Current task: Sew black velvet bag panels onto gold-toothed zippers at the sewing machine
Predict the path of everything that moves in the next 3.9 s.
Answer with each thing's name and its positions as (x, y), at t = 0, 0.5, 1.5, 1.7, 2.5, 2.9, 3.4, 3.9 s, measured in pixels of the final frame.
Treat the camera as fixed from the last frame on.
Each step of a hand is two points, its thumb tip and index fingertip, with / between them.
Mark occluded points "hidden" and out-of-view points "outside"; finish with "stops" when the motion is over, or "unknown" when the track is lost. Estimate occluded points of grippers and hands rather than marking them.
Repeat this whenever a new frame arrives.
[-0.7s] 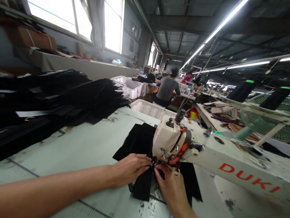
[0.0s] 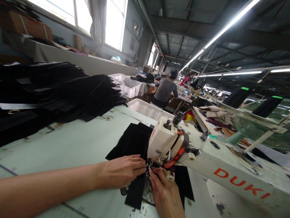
black velvet bag panels with gold zipper: (148, 162) (146, 160) (146, 158) (137, 150) (73, 216) outside outside outside
left hand: (141, 176)/(149, 173) (140, 174)/(150, 171) (143, 153)/(150, 155) (135, 150)/(140, 141) outside/(91, 199) outside outside outside
right hand: (155, 178)/(148, 170) (154, 176)/(148, 167) (156, 174)/(154, 174) (163, 181)/(160, 179) outside outside outside outside

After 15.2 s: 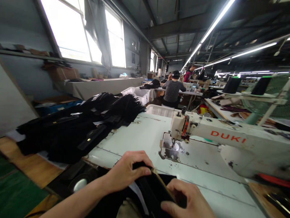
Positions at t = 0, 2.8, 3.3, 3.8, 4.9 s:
black velvet bag panels with gold zipper: (152, 188) (150, 181) (153, 181) (154, 182) (155, 183)

